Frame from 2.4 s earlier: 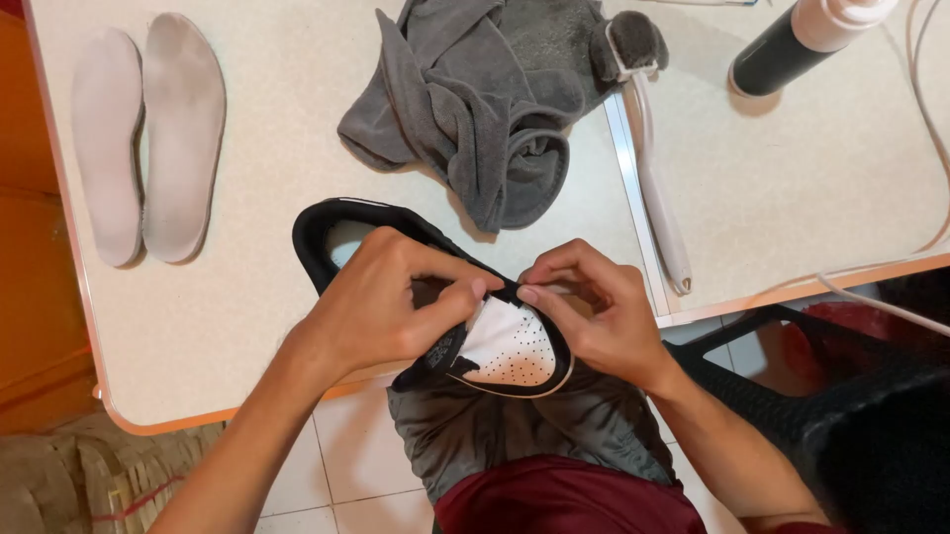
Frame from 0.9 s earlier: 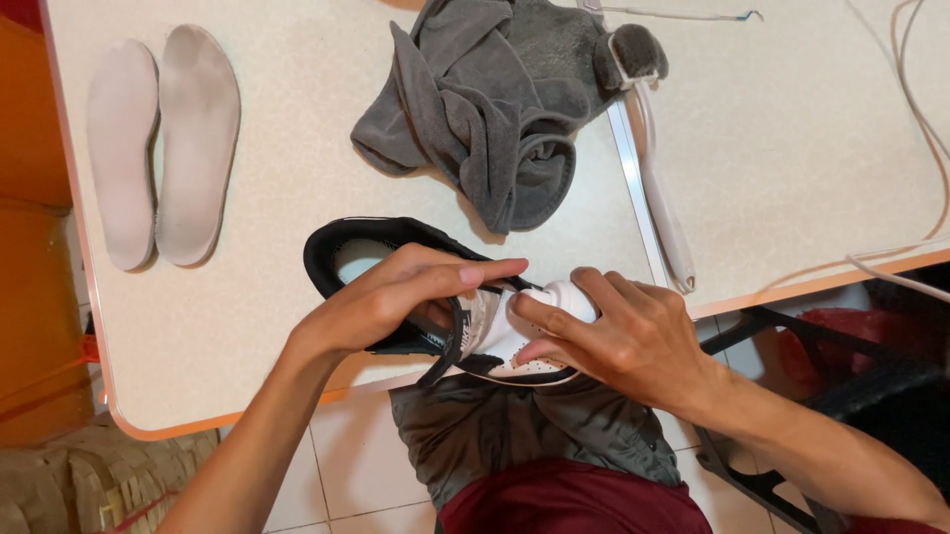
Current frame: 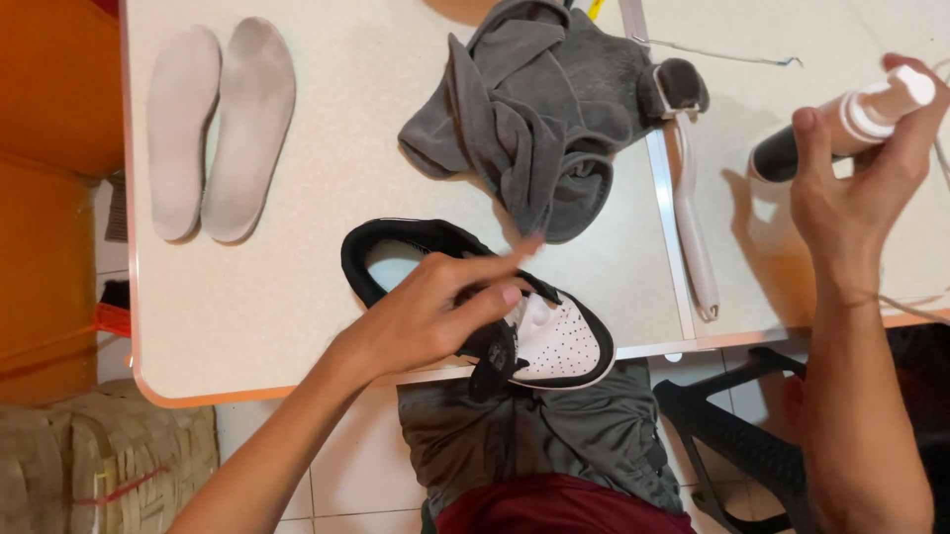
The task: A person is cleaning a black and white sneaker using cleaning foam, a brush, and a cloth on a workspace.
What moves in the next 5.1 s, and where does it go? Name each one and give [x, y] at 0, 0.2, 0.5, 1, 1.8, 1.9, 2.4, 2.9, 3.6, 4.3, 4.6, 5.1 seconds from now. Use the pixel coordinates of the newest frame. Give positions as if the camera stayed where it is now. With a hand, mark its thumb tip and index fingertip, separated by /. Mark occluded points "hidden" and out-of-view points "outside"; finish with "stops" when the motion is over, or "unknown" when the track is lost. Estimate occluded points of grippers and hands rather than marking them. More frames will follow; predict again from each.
black and white sneaker: [478, 307] [471, 307] [474, 304] [481, 299] [481, 292] [483, 295] [477, 293] [484, 289] [480, 291] [477, 295] [477, 288] [475, 286]
white-handled brush with gray head: [687, 181] [687, 181] [685, 180] [694, 275] [660, 359] [674, 366] [687, 360] [666, 344] [647, 332] [683, 327] [692, 322] [689, 302]
left hand: [515, 287]/[538, 249] [523, 277]/[531, 245] [541, 283]/[492, 287] [496, 295]/[530, 295] [461, 295]/[534, 270] [461, 299]/[534, 275] [462, 298]/[534, 275] [488, 295]/[536, 270] [479, 297]/[541, 272] [486, 296]/[541, 273] [486, 293]/[540, 267] [487, 292]/[539, 264]
right hand: [805, 105]/[912, 58] [786, 184]/[841, 206] [660, 171]/[682, 123] [700, 298]/[716, 222] [664, 356]/[627, 328] [666, 360]/[630, 332] [669, 354]/[640, 324] [686, 345]/[633, 304] [664, 336]/[625, 293] [684, 318]/[634, 287] [691, 311]/[649, 279] [682, 306]/[640, 277]

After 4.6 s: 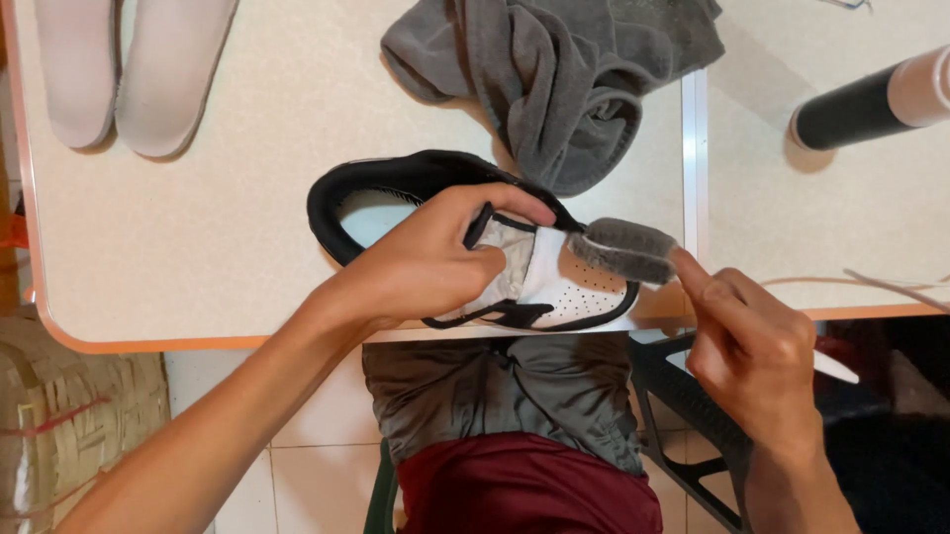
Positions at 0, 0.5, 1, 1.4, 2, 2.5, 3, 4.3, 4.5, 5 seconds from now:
black and white sneaker: [475, 245] [473, 242] [472, 240] [478, 250] [482, 250] [475, 250] [480, 267] [482, 278] stops
white-handled brush with gray head: [707, 300] [707, 279] [686, 282] [695, 294] [713, 302] [682, 315] [681, 329] [717, 278] [702, 283] [703, 280]
left hand: [487, 252]/[552, 225] [488, 250]/[551, 221] [490, 253]/[552, 223] [490, 258]/[557, 230] [490, 263]/[560, 236] [486, 260]/[552, 228] [492, 301]/[535, 225] [498, 307]/[545, 236] [497, 307]/[548, 237] [500, 308]/[558, 244]
right hand: [709, 288]/[672, 250] [698, 281]/[661, 246] [676, 294]/[642, 259] [678, 284]/[654, 252] [696, 296]/[668, 263] [684, 302]/[640, 274] [641, 305]/[636, 290] [669, 282]/[644, 268] [662, 290]/[637, 276] [660, 293]/[639, 273]

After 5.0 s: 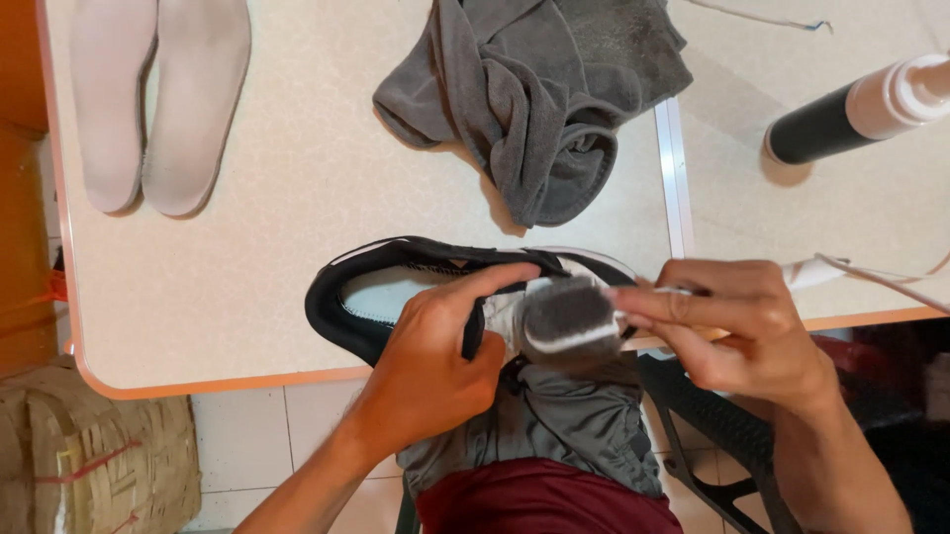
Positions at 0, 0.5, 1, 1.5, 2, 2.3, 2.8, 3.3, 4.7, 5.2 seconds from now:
white-handled brush with gray head: [680, 297] [673, 301] [683, 299] [668, 327] [725, 327] [716, 309] [722, 301] [777, 270] [674, 294] [670, 297]
left hand: [490, 334]/[541, 271] [492, 334]/[544, 274] [493, 333]/[548, 278] [493, 330]/[546, 269] [497, 329]/[541, 266] [494, 331]/[540, 267] [495, 325]/[543, 265] [489, 328]/[543, 274] [505, 310]/[548, 266] [503, 303]/[547, 262]
right hand: [643, 311]/[619, 294] [637, 318]/[620, 299] [643, 319]/[617, 307] [646, 309]/[626, 300] [672, 315]/[653, 295] [662, 315]/[644, 298] [671, 317]/[649, 297] [727, 286]/[715, 262] [635, 305]/[614, 283] [635, 305]/[612, 282]

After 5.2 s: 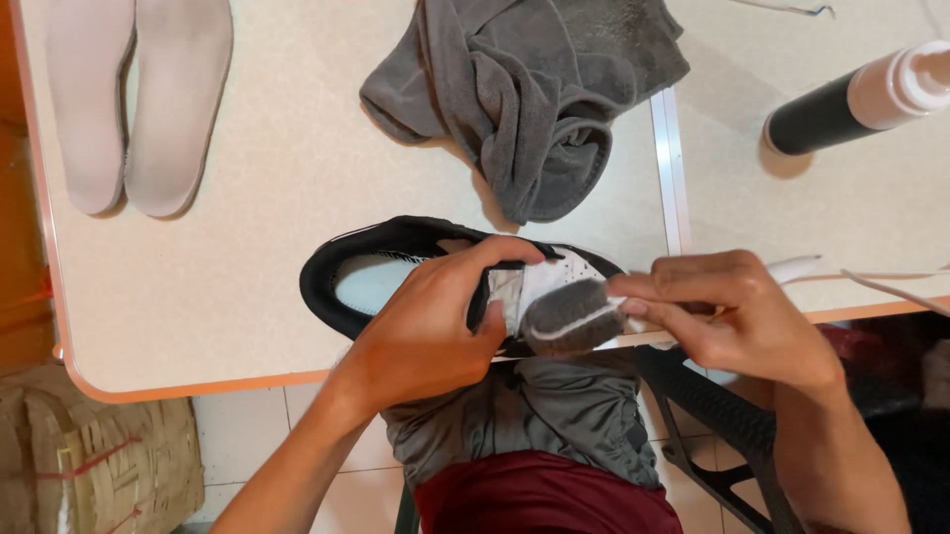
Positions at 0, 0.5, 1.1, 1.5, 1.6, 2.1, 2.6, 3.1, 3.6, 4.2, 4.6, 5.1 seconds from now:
black and white sneaker: [468, 289] [471, 290] [475, 287] [470, 284] [477, 287] [481, 292] [482, 290] [486, 291] [483, 300] stops
white-handled brush with gray head: [665, 295] [652, 304] [664, 293] [664, 290] [673, 296] [692, 295] [712, 261] [695, 272] [711, 286] [699, 300] [719, 303] [699, 290]
left hand: [494, 303]/[540, 260] [494, 308]/[545, 219] [492, 304]/[541, 202] [492, 306]/[540, 202] [494, 304]/[545, 204] [499, 313]/[557, 217] [499, 311]/[557, 212] [502, 312]/[558, 217] [503, 311]/[560, 217] [510, 313]/[572, 221] [512, 313]/[565, 221] [500, 312]/[555, 213]
right hand: [630, 303]/[606, 279] [619, 303]/[601, 291] [628, 297]/[610, 270] [634, 298]/[606, 277] [640, 297]/[610, 277] [649, 314]/[632, 290] [650, 303]/[626, 289] [629, 307]/[626, 288] [631, 298]/[628, 280] [622, 307]/[622, 281] [641, 303]/[633, 283] [631, 286]/[636, 257]

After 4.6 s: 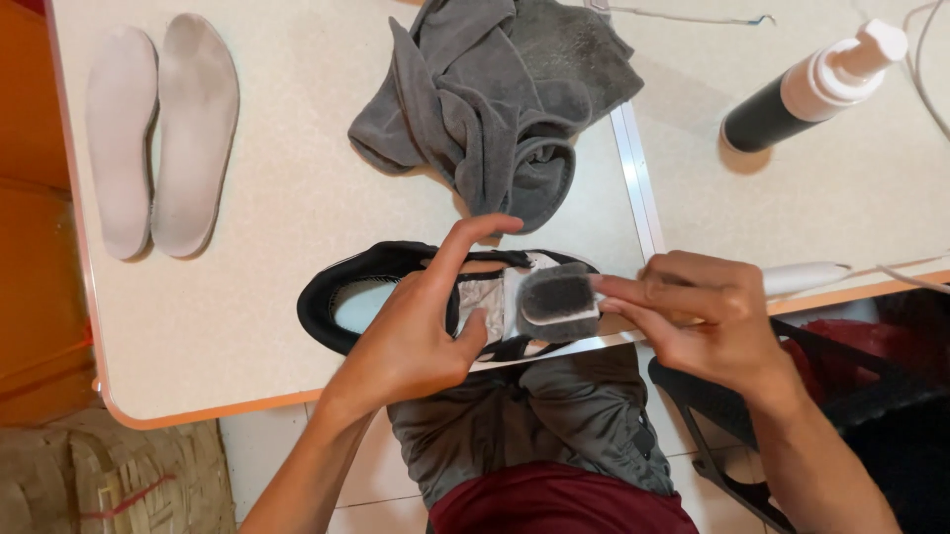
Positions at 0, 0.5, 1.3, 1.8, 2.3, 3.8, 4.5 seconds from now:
black and white sneaker: [454, 304] [452, 303] [443, 308] [439, 307] [434, 303] [457, 295] [447, 294]
white-handled brush with gray head: [675, 291] [659, 281] [676, 283] [623, 286] [652, 283] [670, 245] [641, 264]
left hand: [482, 314]/[519, 227] [472, 315]/[511, 221] [466, 316]/[493, 218] [463, 313]/[488, 217] [460, 315]/[489, 221] [460, 309]/[489, 221] [458, 304]/[491, 215]
right hand: [605, 298]/[595, 279] [599, 284]/[598, 256] [605, 288]/[595, 264] [578, 284]/[567, 260] [591, 286]/[580, 262] [595, 293]/[578, 272] [569, 286]/[568, 259]

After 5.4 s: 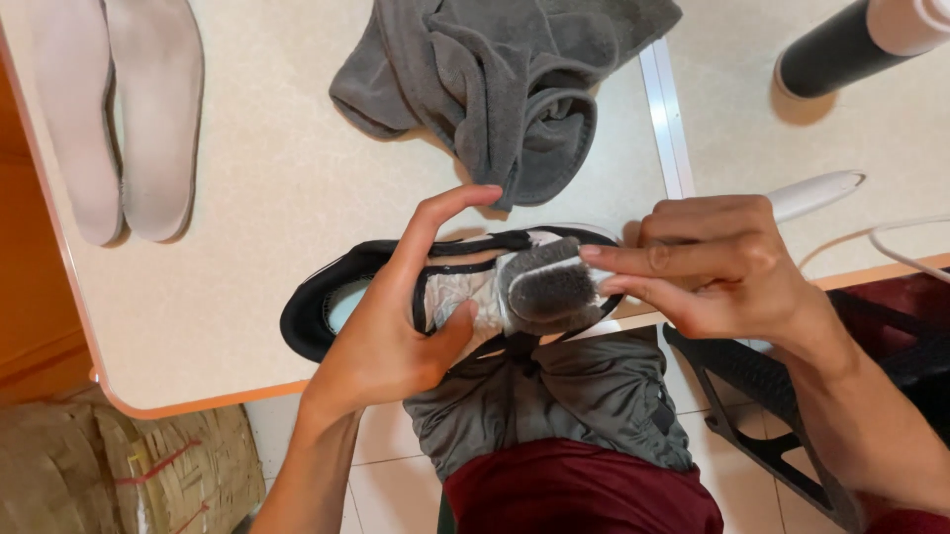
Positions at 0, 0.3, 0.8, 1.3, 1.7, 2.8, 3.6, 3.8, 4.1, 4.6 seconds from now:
black and white sneaker: [451, 297] [456, 296] [457, 299] [455, 296] [460, 300] [464, 298] [469, 297] [468, 294] [472, 294] [474, 301]
white-handled brush with gray head: [677, 239] [708, 230] [733, 220] [695, 233] [717, 220] [685, 226] [694, 209] [723, 180] [704, 213] [723, 110]
left hand: [465, 303]/[495, 197] [465, 300]/[496, 197] [465, 302]/[504, 197] [466, 300]/[506, 198] [461, 302]/[500, 197] [470, 305]/[519, 203] [473, 307]/[527, 199] [476, 302]/[518, 202] [474, 301]/[518, 198] [456, 270]/[408, 201]
right hand: [599, 289]/[590, 252] [607, 283]/[598, 247] [611, 271]/[597, 236] [598, 273]/[599, 246] [617, 278]/[596, 239] [607, 255]/[594, 222] [610, 264]/[587, 233] [625, 245]/[603, 210] [623, 247]/[612, 214] [678, 95]/[656, 42]

